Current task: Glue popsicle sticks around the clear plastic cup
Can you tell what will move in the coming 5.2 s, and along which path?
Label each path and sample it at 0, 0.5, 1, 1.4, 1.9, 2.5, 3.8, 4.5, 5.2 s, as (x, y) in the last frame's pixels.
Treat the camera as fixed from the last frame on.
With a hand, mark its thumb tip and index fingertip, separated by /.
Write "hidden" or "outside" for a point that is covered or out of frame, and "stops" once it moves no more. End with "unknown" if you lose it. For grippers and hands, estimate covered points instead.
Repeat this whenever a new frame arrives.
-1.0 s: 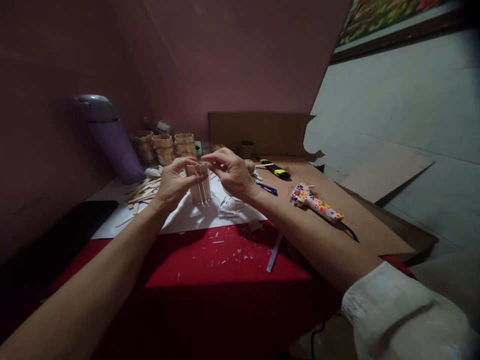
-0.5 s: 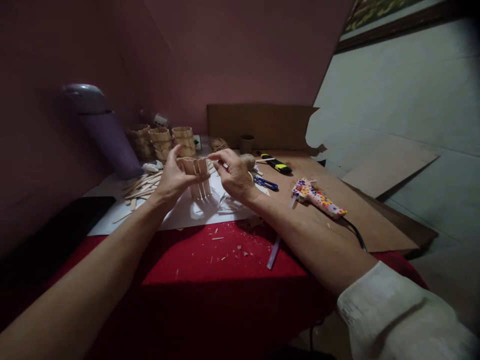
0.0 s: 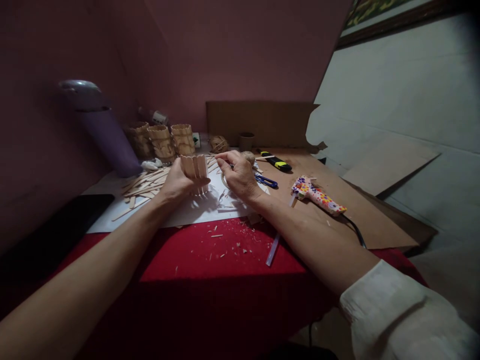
clear plastic cup covered with popsicle sticks: (196, 176) (196, 175) (187, 162) (186, 160) (186, 162) (186, 163) (186, 162) stops
right hand: (216, 159)/(213, 162) (216, 158)/(215, 162) (202, 174)/(201, 158) (198, 180)/(198, 167) (202, 178)/(199, 170) (202, 179)/(200, 170) (203, 179)/(198, 169) (204, 177)/(200, 170) (208, 169)/(198, 161)

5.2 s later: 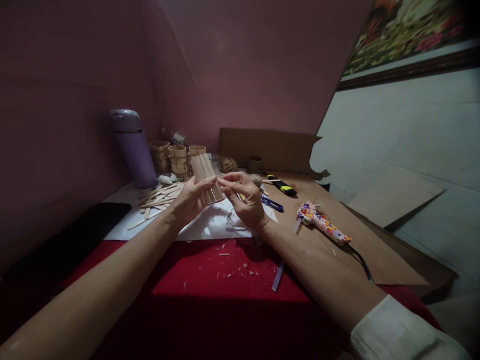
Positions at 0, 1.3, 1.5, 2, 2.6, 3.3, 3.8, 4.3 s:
clear plastic cup covered with popsicle sticks: (207, 179) (214, 191) (213, 192) (209, 194) stops
left hand: (219, 177)/(217, 176) (224, 202)/(212, 181) (227, 198)/(210, 178) (218, 200)/(214, 184) (217, 201)/(212, 177) (221, 205)/(217, 192) stops
right hand: (223, 188)/(215, 180) (235, 175)/(228, 180) (233, 175)/(227, 181) (230, 177)/(224, 184) (229, 179)/(224, 187) (223, 188)/(208, 176) stops

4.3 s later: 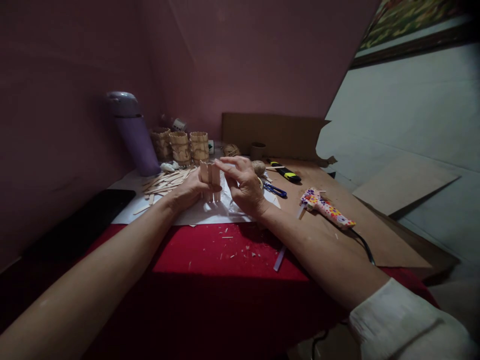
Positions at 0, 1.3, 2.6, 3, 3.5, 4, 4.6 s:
clear plastic cup covered with popsicle sticks: (211, 182) (206, 166) (207, 165) (208, 164) (208, 166) stops
left hand: (222, 190)/(217, 178) (214, 161)/(219, 164) (211, 160)/(216, 160) (214, 168)/(217, 163) (217, 168)/(219, 164) (212, 165)/(216, 161) (216, 168)/(221, 163)
right hand: (226, 173)/(209, 162) (213, 188)/(210, 165) (217, 181)/(213, 169) (219, 178)/(216, 168) (219, 179)/(215, 172) (218, 181)/(217, 166) (220, 175)/(220, 168)

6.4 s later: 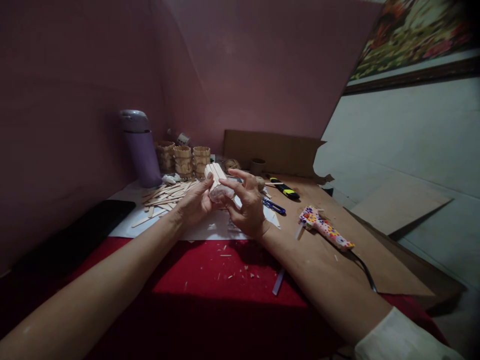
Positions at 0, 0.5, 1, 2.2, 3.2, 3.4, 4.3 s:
left hand: (216, 173)/(225, 176) (216, 172)/(226, 178) (220, 178)/(224, 178) (222, 175)/(219, 182) (225, 179)/(220, 179) stops
right hand: (223, 195)/(218, 182) (223, 195)/(219, 183) (224, 192)/(222, 184) (218, 192)/(222, 179) (221, 191)/(224, 178) stops

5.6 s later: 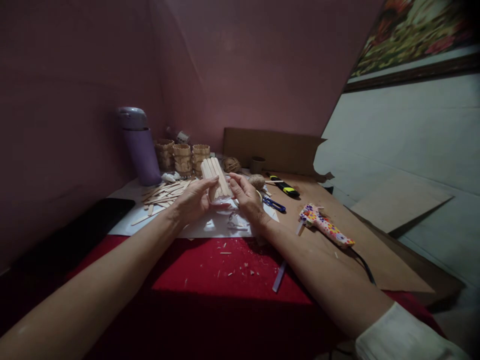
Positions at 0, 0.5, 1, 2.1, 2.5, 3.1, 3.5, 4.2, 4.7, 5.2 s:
clear plastic cup covered with popsicle sticks: (217, 181) (213, 181) (212, 183) (215, 184) (214, 184) (210, 179) (205, 178) (199, 177) (202, 180) (216, 193)
left hand: (222, 178)/(225, 178) (221, 182)/(223, 180) (218, 179)/(222, 178) (216, 176)/(222, 175) (214, 175)/(221, 175) (223, 172)/(215, 173) (221, 176)/(203, 169) (216, 173)/(193, 167) (220, 178)/(200, 171) (227, 188)/(210, 169)
right hand: (228, 179)/(225, 175) (220, 186)/(220, 178) (222, 184)/(221, 178) (229, 180)/(222, 178) (223, 184)/(221, 179) (213, 195)/(220, 176) (229, 192)/(225, 183) (231, 204)/(228, 205) (231, 202)/(229, 208) (235, 200)/(228, 202)

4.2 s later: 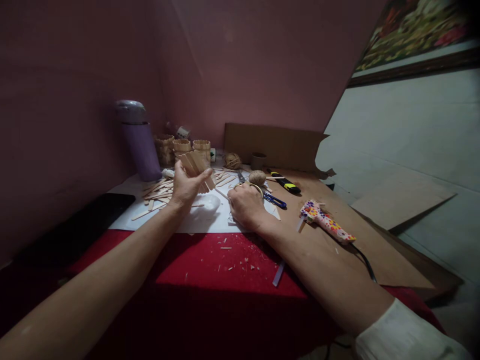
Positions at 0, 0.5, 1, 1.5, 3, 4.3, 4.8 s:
clear plastic cup covered with popsicle sticks: (199, 172) (202, 175) (216, 188) (216, 190) (216, 189) (216, 189) (210, 170)
left hand: (217, 168)/(193, 162) (220, 174)/(200, 166) (228, 183)/(210, 164) (203, 153)/(204, 166) (221, 198)/(216, 181) (218, 200)/(219, 182) (215, 174)/(215, 173)
right hand: (232, 200)/(229, 201) (232, 198)/(229, 203) (235, 196)/(228, 198) (238, 193)/(227, 189) (233, 189)/(225, 186) (232, 190)/(224, 186) (227, 183)/(223, 174)

